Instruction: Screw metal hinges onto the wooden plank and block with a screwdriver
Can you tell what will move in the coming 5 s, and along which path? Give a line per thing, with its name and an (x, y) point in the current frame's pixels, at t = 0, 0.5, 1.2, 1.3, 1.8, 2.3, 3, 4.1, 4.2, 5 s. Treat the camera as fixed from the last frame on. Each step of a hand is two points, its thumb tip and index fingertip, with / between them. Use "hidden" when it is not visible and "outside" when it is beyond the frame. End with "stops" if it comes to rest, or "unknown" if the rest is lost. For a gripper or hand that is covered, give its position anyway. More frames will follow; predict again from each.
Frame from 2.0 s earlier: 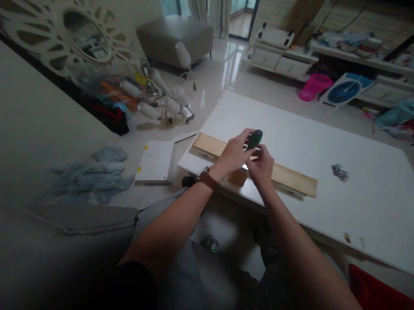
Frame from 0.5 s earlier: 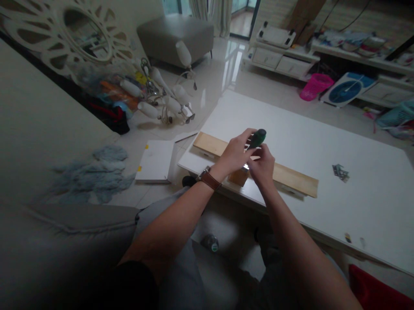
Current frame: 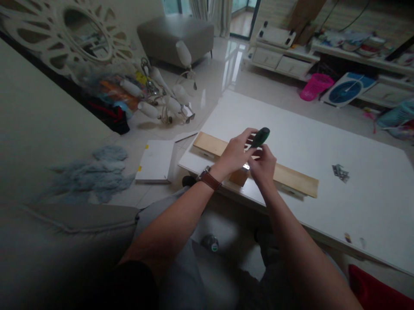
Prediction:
green-handled screwdriver: (258, 140) (255, 140) (262, 143) (267, 141) (302, 149) (256, 176) (243, 182) (254, 173) stops
left hand: (254, 149)/(263, 134) (255, 149)/(262, 135) (249, 152)/(252, 141) (241, 155)/(246, 148) (241, 162)/(242, 166) (241, 162)/(239, 166) (241, 162)/(238, 166) (240, 161)/(237, 165) (240, 161)/(237, 165) (239, 164)/(231, 169)
right hand: (248, 153)/(251, 146) (248, 154)/(252, 145) (254, 149)/(260, 145) (258, 148)/(264, 145) (290, 154)/(297, 153) (263, 182)/(259, 176) (243, 189)/(236, 174) (243, 180)/(242, 175) (244, 180)/(242, 175) (249, 177)/(243, 175)

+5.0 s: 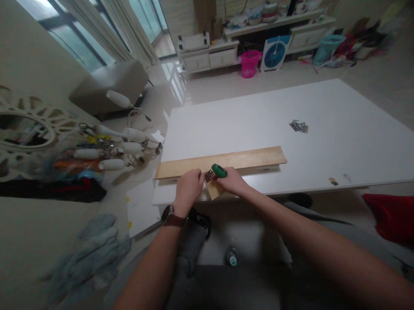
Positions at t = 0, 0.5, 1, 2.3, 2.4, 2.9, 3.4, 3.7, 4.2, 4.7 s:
green-handled screwdriver: (220, 172) (220, 169) (221, 169) (225, 165) (225, 164) (231, 162) (293, 150) (309, 151) (339, 146) (329, 145)
small wooden block with metal hinge: (215, 188) (215, 185) (215, 184) (214, 177) (214, 177) (218, 177) (267, 158) (281, 158) (305, 153) (300, 156)
left hand: (203, 173)/(201, 181) (205, 174)/(205, 179) (205, 175)/(206, 177) (202, 163)/(203, 163) (202, 162)/(203, 163) (204, 161)/(204, 162) (228, 183)/(230, 184) (236, 181)/(235, 184) (246, 179)/(245, 184) (253, 183)/(253, 184)
right hand: (217, 180)/(212, 180) (217, 176)/(213, 177) (218, 175)/(213, 176) (220, 172)/(219, 171) (220, 172)/(219, 170) (223, 167)/(222, 163) (278, 151)/(278, 146) (293, 152)/(292, 148) (321, 145)/(320, 142) (313, 147)/(311, 144)

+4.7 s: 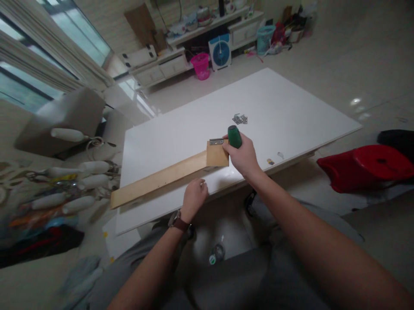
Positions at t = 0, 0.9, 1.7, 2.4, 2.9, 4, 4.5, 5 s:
green-handled screwdriver: (235, 139) (201, 204) (196, 186) (189, 172) (199, 167) (191, 159) (185, 153) (178, 156)
small wooden block with metal hinge: (217, 154) (152, 242) (188, 203) (177, 179) (184, 173) stops
left hand: (205, 184)/(207, 185) (149, 250)/(155, 226) (186, 203)/(186, 197) (176, 173)/(177, 169) (182, 181)/(182, 177) (183, 181)/(176, 183) (181, 177)/(179, 179) (182, 178)/(181, 182)
right hand: (224, 144)/(223, 141) (189, 217)/(190, 210) (189, 195)/(194, 193) (182, 179)/(185, 175) (188, 175)/(194, 170) (186, 166)/(190, 157) (178, 159)/(186, 152) (171, 162)/(179, 153)

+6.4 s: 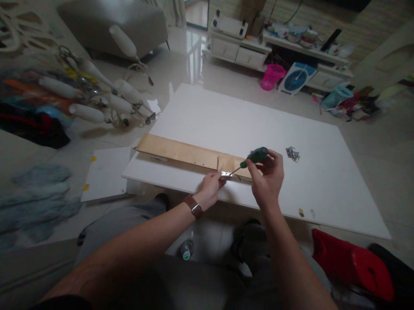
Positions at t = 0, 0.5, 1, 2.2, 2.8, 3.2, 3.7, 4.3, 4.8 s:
right hand: (248, 161)/(261, 151) (254, 159)/(273, 148) (253, 159)/(271, 150) (256, 162)/(270, 151) (253, 164)/(264, 153) (255, 164)/(266, 151) (254, 164)/(265, 152) (251, 163)/(263, 154) (251, 163)/(264, 154)

